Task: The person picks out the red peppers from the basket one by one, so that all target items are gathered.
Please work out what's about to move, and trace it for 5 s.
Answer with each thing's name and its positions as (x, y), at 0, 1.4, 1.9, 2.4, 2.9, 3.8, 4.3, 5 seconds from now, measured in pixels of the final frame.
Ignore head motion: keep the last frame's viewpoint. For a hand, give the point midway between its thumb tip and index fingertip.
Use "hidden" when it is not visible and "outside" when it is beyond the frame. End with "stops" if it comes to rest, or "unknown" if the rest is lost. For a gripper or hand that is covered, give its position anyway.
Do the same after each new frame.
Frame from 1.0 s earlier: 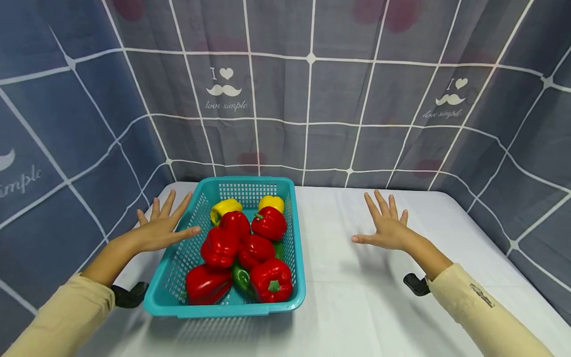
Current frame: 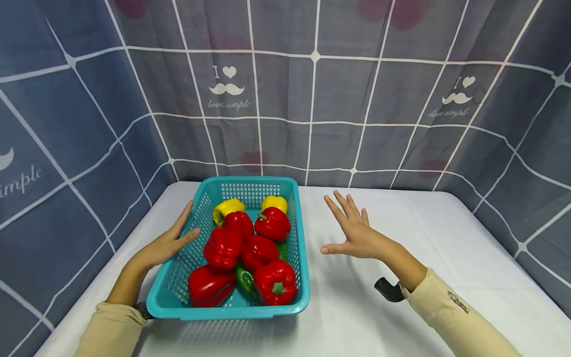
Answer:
right hand: (322, 224) (275, 220) (270, 214) (270, 216) (270, 221) stops

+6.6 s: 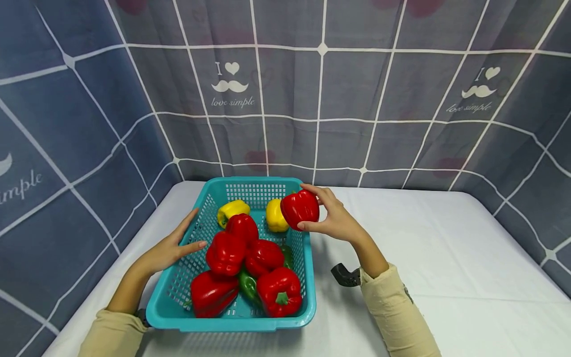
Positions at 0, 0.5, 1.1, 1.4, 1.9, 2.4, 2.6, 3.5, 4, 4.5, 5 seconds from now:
small red bell pepper: (300, 209) (312, 209) (325, 210) (328, 213) (330, 222) (330, 227) (330, 229) stops

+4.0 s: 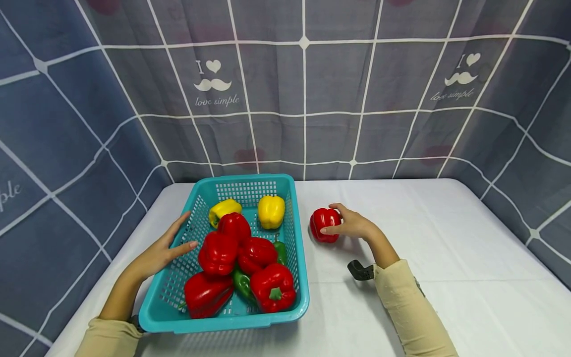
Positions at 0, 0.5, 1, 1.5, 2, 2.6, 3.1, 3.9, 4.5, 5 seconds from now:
large red bell pepper: (272, 288) (272, 288) (272, 288) (272, 288) (272, 288) (272, 288) (272, 288) (262, 272) (270, 280) (269, 281)
right hand: (325, 220) (327, 218) (327, 215) (324, 214) (314, 213) (292, 225) (278, 252) (265, 238) (264, 237) (268, 245)

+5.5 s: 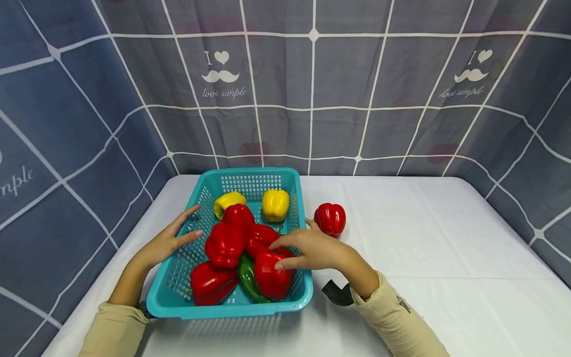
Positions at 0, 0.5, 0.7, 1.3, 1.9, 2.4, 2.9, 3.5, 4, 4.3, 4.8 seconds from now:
large red bell pepper: (274, 274) (273, 277) (273, 275) (274, 258) (298, 229) (301, 227) (301, 227) (306, 225) (320, 221) (333, 214) (353, 209)
right hand: (271, 260) (268, 273) (269, 269) (271, 245) (296, 216) (299, 215) (298, 227) (303, 226) (318, 220) (331, 215) (352, 209)

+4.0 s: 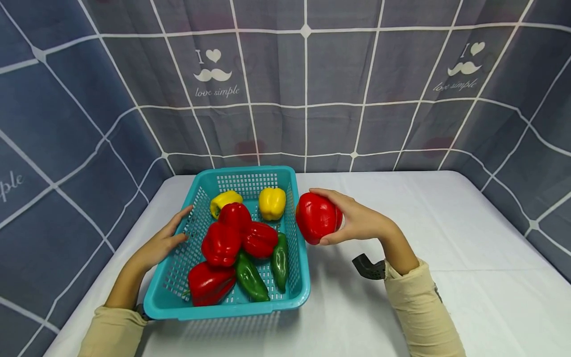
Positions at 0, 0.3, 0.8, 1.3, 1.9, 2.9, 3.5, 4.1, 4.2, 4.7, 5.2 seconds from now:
large red bell pepper: (317, 218) (329, 211) (350, 205) (361, 205) (366, 205) (365, 211) stops
right hand: (314, 218) (327, 212) (348, 206) (359, 205) (363, 205) (362, 211) unknown

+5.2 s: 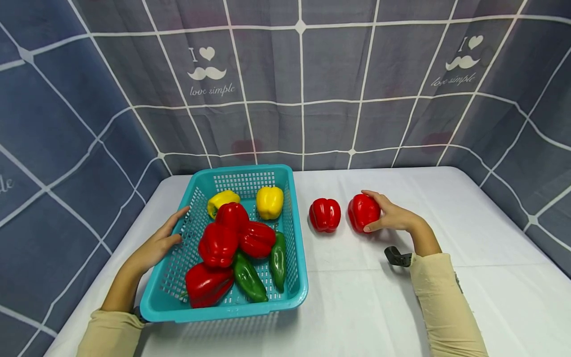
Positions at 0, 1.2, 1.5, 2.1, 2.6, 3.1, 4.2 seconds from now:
right hand: (364, 211) (364, 206) (363, 202) (314, 184) (254, 182) (224, 203) (213, 243)

